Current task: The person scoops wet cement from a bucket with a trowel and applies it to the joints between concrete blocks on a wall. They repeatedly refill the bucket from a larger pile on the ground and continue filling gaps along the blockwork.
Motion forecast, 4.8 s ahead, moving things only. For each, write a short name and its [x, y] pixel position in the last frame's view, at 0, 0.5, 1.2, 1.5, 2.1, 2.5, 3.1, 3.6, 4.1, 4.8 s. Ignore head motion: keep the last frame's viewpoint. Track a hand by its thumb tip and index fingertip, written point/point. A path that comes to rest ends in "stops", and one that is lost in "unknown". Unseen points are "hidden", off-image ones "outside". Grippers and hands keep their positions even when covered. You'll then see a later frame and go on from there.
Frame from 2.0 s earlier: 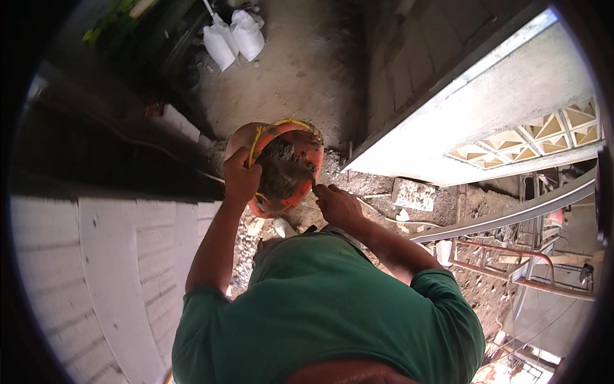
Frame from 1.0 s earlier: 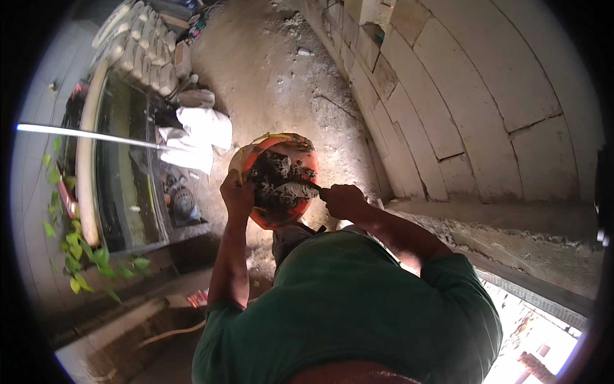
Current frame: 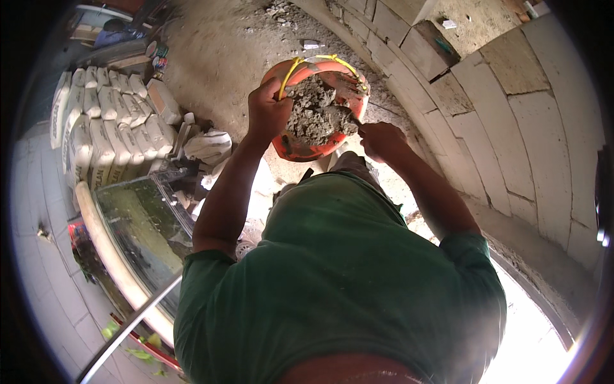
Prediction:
orange bucket with yellow handle: [315, 108] [306, 42] [335, 27] [329, 35] [330, 34] [341, 36] [339, 37] [333, 34] [328, 33] [327, 32]
metal masonry trowel: [343, 117] [326, 85] [350, 64] [391, 55] [439, 69] [439, 68] [444, 74] [449, 71] stops
small teal plastic piece: [441, 44] [441, 44] [441, 44] [441, 44] [441, 44] [441, 44] [441, 44] [441, 44] [441, 44] [464, 47]
left hand: [285, 99]/[279, 99] [279, 32]/[281, 26] [318, 11]/[324, 6] [318, 19]/[324, 15] [316, 18]/[325, 16] [328, 20]/[336, 18] [328, 22]/[330, 19] [321, 19]/[325, 18] [315, 19]/[318, 16] [313, 17]/[317, 15]
right hand: [367, 143]/[367, 139] [341, 109]/[341, 108] [336, 88]/[343, 88] [368, 69]/[372, 73] [438, 77]/[432, 75] [416, 71]/[423, 74] [419, 75]/[429, 79] [426, 72]/[433, 76] stops

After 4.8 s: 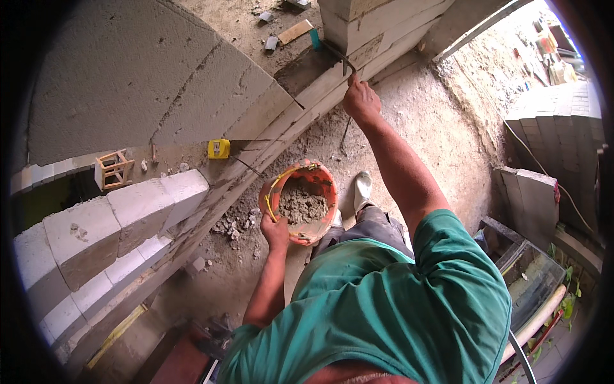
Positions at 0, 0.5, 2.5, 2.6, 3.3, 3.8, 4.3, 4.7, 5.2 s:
orange bucket with yellow handle: [300, 202] [301, 204] [291, 205] [291, 206] [311, 193] [364, 219] [360, 199] [329, 172] [311, 175]
metal masonry trowel: [344, 60] [343, 57] [351, 64] [351, 66] [350, 202] [362, 228] [351, 222] [389, 175] [348, 75]
small teal plastic piece: [315, 39] hidden hidden hidden hidden [137, 57] stops
left hand: [283, 218]/[278, 214] [283, 220]/[279, 214] [269, 218]/[266, 212] [269, 218]/[266, 212] [290, 192]/[292, 186] [344, 206]/[344, 205] [334, 187]/[337, 180] [309, 176]/[310, 170] [290, 182]/[293, 174]
right hand: [352, 90]/[353, 82] [352, 88]/[352, 79] [352, 93]/[354, 87] [352, 94]/[354, 88] [365, 221]/[365, 218] [377, 249]/[374, 242] [362, 247]/[358, 247] [364, 192]/[367, 188] [331, 99]/[340, 99]

